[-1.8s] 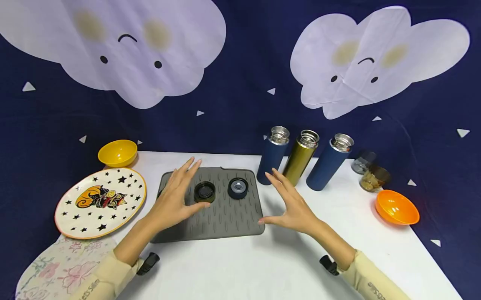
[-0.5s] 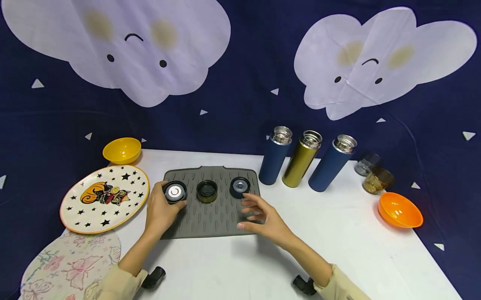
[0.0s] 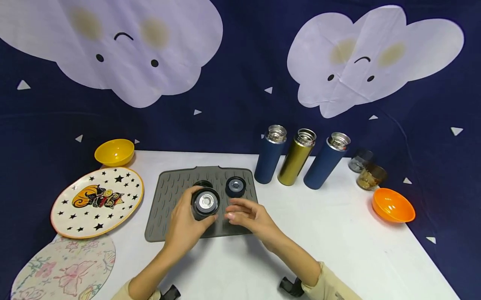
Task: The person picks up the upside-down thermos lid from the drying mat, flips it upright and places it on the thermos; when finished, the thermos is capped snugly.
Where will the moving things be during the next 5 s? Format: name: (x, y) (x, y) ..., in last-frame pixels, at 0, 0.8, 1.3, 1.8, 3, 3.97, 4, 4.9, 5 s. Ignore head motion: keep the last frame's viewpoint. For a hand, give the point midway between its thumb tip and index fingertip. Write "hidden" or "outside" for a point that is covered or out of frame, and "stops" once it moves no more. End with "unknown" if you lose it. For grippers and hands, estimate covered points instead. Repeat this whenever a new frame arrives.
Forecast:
blue lid with steel top: (205, 203) (224, 212) (233, 210) (235, 214) (243, 165) (267, 146) (268, 146) (292, 162) (293, 164)
blue thermos: (270, 155) (270, 155) (270, 155) (270, 155) (271, 154) (282, 183) (282, 184) (280, 193) (280, 194)
left hand: (209, 201) (230, 212) (229, 204) (242, 214) (249, 167) (272, 148) (273, 148) (297, 163) (297, 165)
right hand: (229, 208) (232, 215) (241, 213) (245, 221) (273, 152) (285, 175) (285, 177) (284, 184) (283, 185)

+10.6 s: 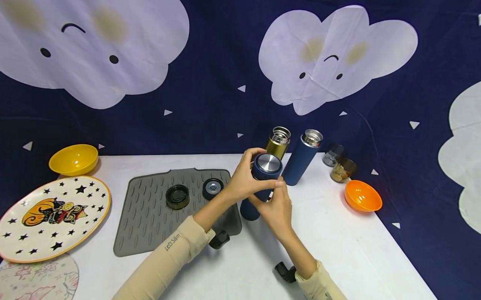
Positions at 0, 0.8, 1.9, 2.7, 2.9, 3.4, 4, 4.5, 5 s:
blue lid with steel top: (268, 166) (266, 169) (264, 171) (254, 131) stops
gold thermos lid: (177, 197) (177, 197) (177, 197) (177, 197) (177, 197) (177, 195) (189, 199) (205, 213) (208, 212)
blue thermos: (259, 194) (256, 194) (254, 195) (247, 157) (245, 158) stops
left hand: (271, 164) (272, 175) (272, 182) (191, 179) (179, 178) (180, 192) (194, 200) (209, 213) (208, 208)
right hand: (260, 186) (259, 185) (255, 187) (250, 149) (249, 150) (249, 162) (219, 197) (211, 216) (216, 218)

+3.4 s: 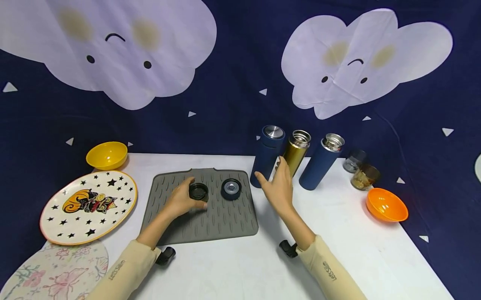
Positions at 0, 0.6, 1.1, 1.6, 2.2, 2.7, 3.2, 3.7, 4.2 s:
gold thermos lid: (198, 193) (210, 196) (225, 210) (229, 209) (230, 215) (229, 220) (233, 207) (247, 193) (264, 160)
gold thermos: (295, 152) (295, 152) (295, 152) (295, 152) (295, 152) (295, 152) (295, 152) (292, 157) (279, 184)
left hand: (200, 190) (214, 198) (229, 211) (228, 206) (235, 218) (241, 222) (244, 209) (257, 196) (273, 163)
right hand: (268, 164) (238, 197) (231, 214) (235, 216) (239, 223) (241, 225) (296, 158) (296, 155) (284, 180)

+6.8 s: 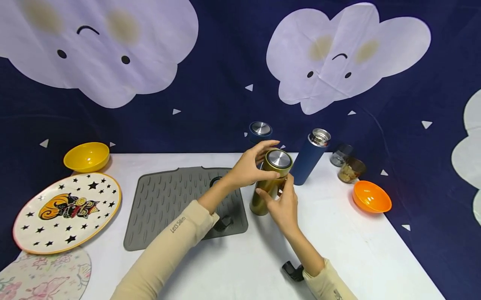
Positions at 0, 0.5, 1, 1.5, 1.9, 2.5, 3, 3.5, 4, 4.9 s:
gold thermos: (267, 187) (266, 189) (267, 191) (267, 191) (266, 191) (266, 192) (260, 204) (265, 192) (262, 198) (264, 193)

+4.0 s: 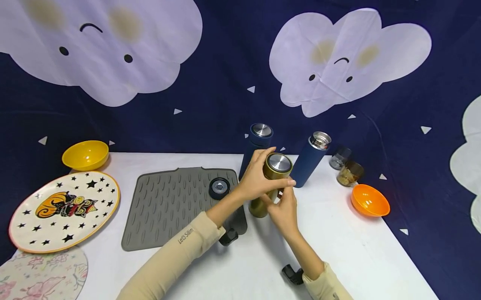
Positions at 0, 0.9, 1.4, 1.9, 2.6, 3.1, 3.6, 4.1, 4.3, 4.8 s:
gold thermos lid: (278, 165) (278, 166) (289, 154) (292, 139) stops
blue lid with dark display top: (219, 187) (219, 187) (219, 187) (219, 187) (218, 190) (226, 207) (225, 213) (232, 209) (227, 210) (223, 219)
gold thermos: (263, 200) (265, 195) (276, 179) (280, 163) stops
left hand: (284, 163) (284, 167) (256, 166) (216, 182) (221, 191) (228, 209) (228, 215) (223, 208) (229, 213) (237, 220)
right hand: (271, 184) (272, 184) (281, 170) (285, 154) (272, 179) (234, 211) (232, 218) (237, 215) (235, 219) (233, 231)

